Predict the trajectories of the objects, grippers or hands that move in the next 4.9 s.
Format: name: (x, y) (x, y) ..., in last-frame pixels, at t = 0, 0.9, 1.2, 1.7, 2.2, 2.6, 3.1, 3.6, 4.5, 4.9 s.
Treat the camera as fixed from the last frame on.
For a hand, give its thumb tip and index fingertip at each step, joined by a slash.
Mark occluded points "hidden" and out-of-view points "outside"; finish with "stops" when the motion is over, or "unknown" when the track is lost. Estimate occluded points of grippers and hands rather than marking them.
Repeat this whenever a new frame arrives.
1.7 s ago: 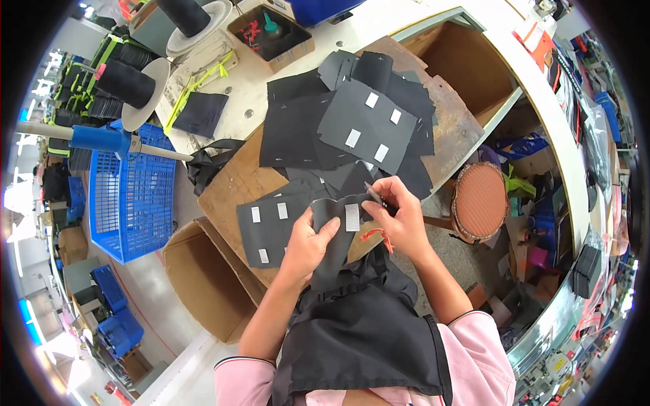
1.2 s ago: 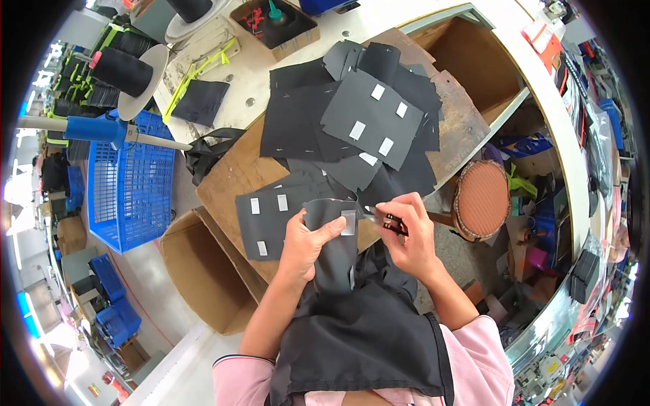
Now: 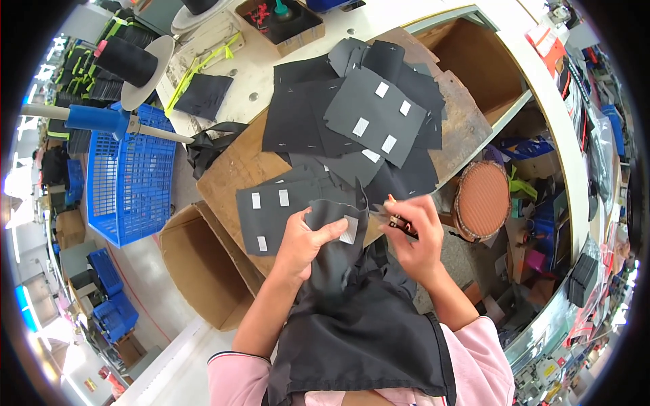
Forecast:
thread snips with orange cord: (394, 221) (370, 222) (366, 218) (392, 199) (370, 200) (361, 219) (367, 229) (358, 229) (363, 225) (382, 208)
gray fabric panel with white tabs: (333, 244) (343, 239) (344, 241) (325, 189) (338, 243) (325, 236) (326, 239) (327, 240) (330, 244) (331, 245)
left hand: (344, 223)/(342, 205) (343, 222)/(342, 218) (344, 224)/(342, 217) (287, 213)/(279, 188) (344, 221)/(343, 205) (339, 221)/(334, 206) (334, 220)/(328, 206) (337, 219)/(328, 205) unknown
right hand: (384, 227)/(390, 205) (378, 227)/(372, 210) (371, 223)/(370, 209) (374, 204)/(379, 208) (360, 207)/(364, 192) (358, 226)/(360, 206) (360, 230)/(364, 214) (350, 233)/(358, 213) (357, 229)/(359, 213) (372, 219)/(379, 193)

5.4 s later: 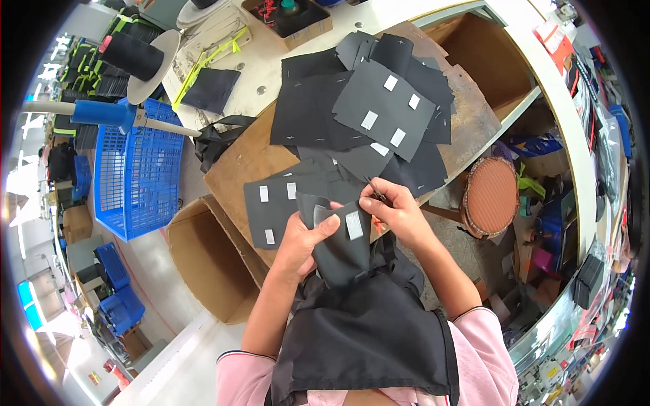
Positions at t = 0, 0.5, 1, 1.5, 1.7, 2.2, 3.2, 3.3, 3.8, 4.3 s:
thread snips with orange cord: (378, 194) (364, 218) (363, 223) (367, 223) (361, 220) (396, 177) (377, 176) (379, 179) (378, 204) (374, 207)
gray fabric panel with white tabs: (338, 240) (334, 234) (327, 237) (328, 235) (326, 237) (303, 233) (275, 221) stops
gray fabric panel with white tabs: (384, 110) (384, 110) (384, 110) (384, 110) (384, 110) (384, 110) (391, 157) (360, 171) (328, 234) (321, 240)
left hand: (335, 214)/(338, 206) (332, 210)/(332, 203) (335, 212)/(332, 200) (332, 209)/(326, 192) (334, 212)/(329, 194) (283, 207)/(273, 187) (370, 162)/(375, 158) (362, 168)/(367, 168) (344, 196)/(346, 193) (343, 206)/(350, 207)
right hand: (362, 202)/(365, 206) (365, 227)/(365, 213) (366, 232)/(367, 216) (365, 229)/(371, 215) (366, 228)/(368, 215) (388, 188)/(398, 170) (366, 174)/(360, 183) (368, 183)/(358, 188) (380, 213)/(382, 195) (381, 214)/(377, 198)

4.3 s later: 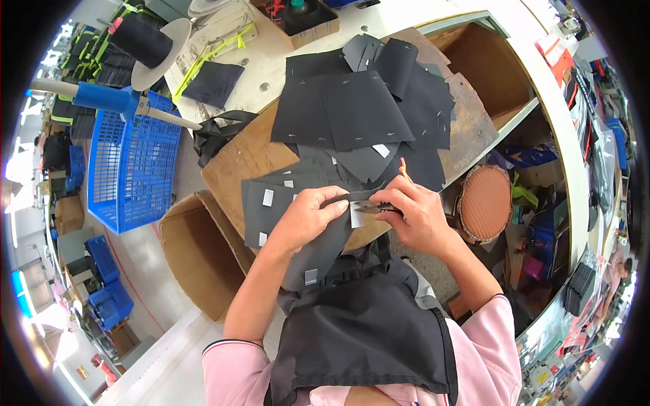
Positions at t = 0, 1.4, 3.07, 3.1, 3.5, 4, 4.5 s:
thread snips with orange cord: (376, 207) (379, 205) (382, 191) (385, 189) (386, 200) (392, 195) (362, 218)
gray fabric panel with white tabs: (323, 236) (337, 243) (306, 175) (311, 177) (354, 243) (354, 240) (344, 240)
left hand: (345, 204)/(351, 206) (354, 213)/(359, 212) (279, 210)/(280, 184) (273, 217)/(274, 188) (339, 234)/(344, 184) (360, 226)/(357, 201) (344, 217)/(343, 205)
right hand: (382, 214)/(379, 198) (372, 215)/(376, 199) (362, 201)/(357, 193) (365, 195)/(363, 185) (372, 218)/(357, 208) (383, 204)/(368, 191) (362, 224)/(363, 204)

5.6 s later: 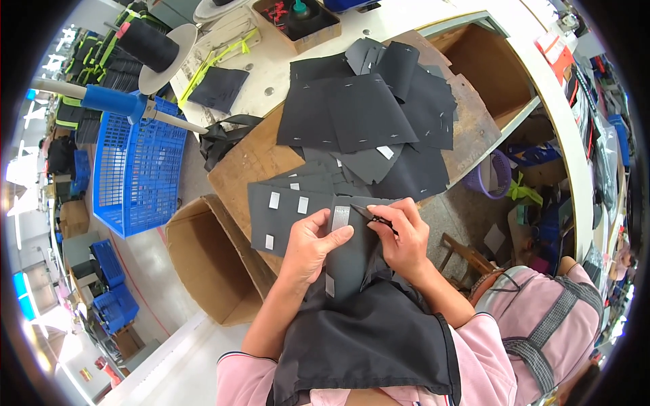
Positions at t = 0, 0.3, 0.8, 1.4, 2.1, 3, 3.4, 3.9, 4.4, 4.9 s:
thread snips with orange cord: (374, 218) (368, 221) (395, 199) (383, 213) (374, 226) (360, 226) (384, 186) (404, 140) (406, 203) (408, 236)
gray fabric panel with white tabs: (351, 246) (351, 247) (350, 244) (343, 238) (346, 237) (338, 242) (290, 221) (260, 213) stops
gray fabric panel with white tabs: (371, 115) (371, 115) (371, 115) (371, 115) (371, 115) (371, 115) (371, 115) (357, 121) (349, 189) (318, 225)
left hand: (350, 226)/(349, 215) (352, 227)/(351, 215) (340, 225)/(342, 212) (341, 217)/(342, 210) (346, 225)/(343, 212) (340, 229)/(336, 215) (281, 214)/(255, 191) (325, 178)/(289, 147) (328, 179)/(330, 163) (321, 186)/(324, 177)
right hand: (372, 224)/(374, 208) (371, 225)/(372, 210) (389, 207)/(392, 190) (371, 218)/(380, 194) (370, 229)/(374, 214) (361, 232)/(362, 216) (378, 191)/(385, 173) (397, 145)/(401, 143) (393, 206)/(400, 215) (397, 225)/(389, 226)

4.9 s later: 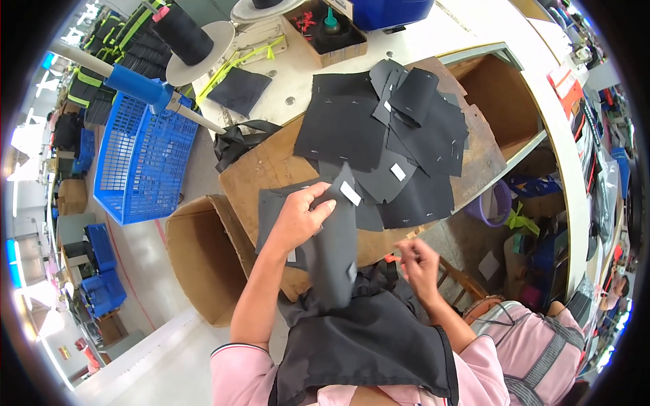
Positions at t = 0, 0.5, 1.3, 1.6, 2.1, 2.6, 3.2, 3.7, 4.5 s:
thread snips with orange cord: (412, 256) (383, 234) (381, 239) (386, 227) (388, 239) (400, 243) (395, 222) (360, 244) (393, 215)
gray fabric panel with white tabs: (332, 239) (321, 261) (323, 262) (326, 266) (326, 268) (327, 267) (334, 259) (326, 255) (328, 206)
left hand: (337, 201)/(339, 193) (348, 220)/(352, 224) (346, 220)/(349, 226) (352, 226)/(355, 231) (353, 227)/(354, 234) (353, 230)/(358, 235) (345, 269)/(346, 247) (345, 259)/(343, 246) (321, 233)/(319, 210)
right hand: (403, 245)/(395, 246) (383, 241)/(386, 223) (376, 245)/(383, 228) (379, 237)/(386, 222) (387, 245)/(388, 229) (393, 244)/(397, 232) (382, 231)/(386, 221) (369, 252)/(366, 238) (380, 215)/(379, 221)

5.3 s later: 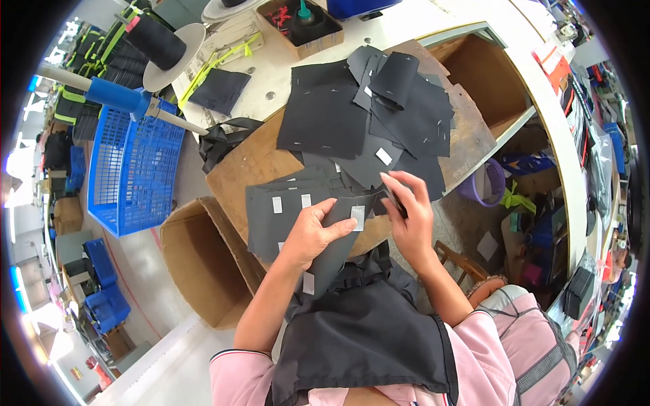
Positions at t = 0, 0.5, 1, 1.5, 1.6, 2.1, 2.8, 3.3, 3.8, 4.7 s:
thread snips with orange cord: (392, 198) (379, 215) (372, 217) (413, 209) (404, 210) (384, 223) (407, 183) (420, 176) (411, 197) (387, 219)
gray fabric panel with white tabs: (333, 242) (328, 250) (330, 253) (347, 228) (346, 240) (330, 233) (296, 228) (285, 219) stops
gray fabric panel with white tabs: (371, 162) (371, 162) (371, 162) (371, 162) (371, 162) (371, 162) (371, 162) (387, 170) (363, 232) (348, 236)
left hand: (357, 223)/(355, 209) (353, 225)/(355, 212) (352, 230)/(357, 216) (337, 233)/(333, 197) (339, 239)/(347, 219) (336, 225)/(327, 197) (275, 223)/(259, 198) (319, 201)/(286, 163) (361, 210)/(359, 203) (355, 220)/(342, 195)
right hand: (391, 200)/(385, 178) (375, 221)/(381, 204) (378, 227)/(378, 210) (391, 226)/(401, 219) (386, 227)/(398, 219) (374, 228)/(381, 207) (398, 184)/(407, 177) (401, 179)/(409, 181) (398, 203)/(412, 177) (387, 226)/(390, 211)

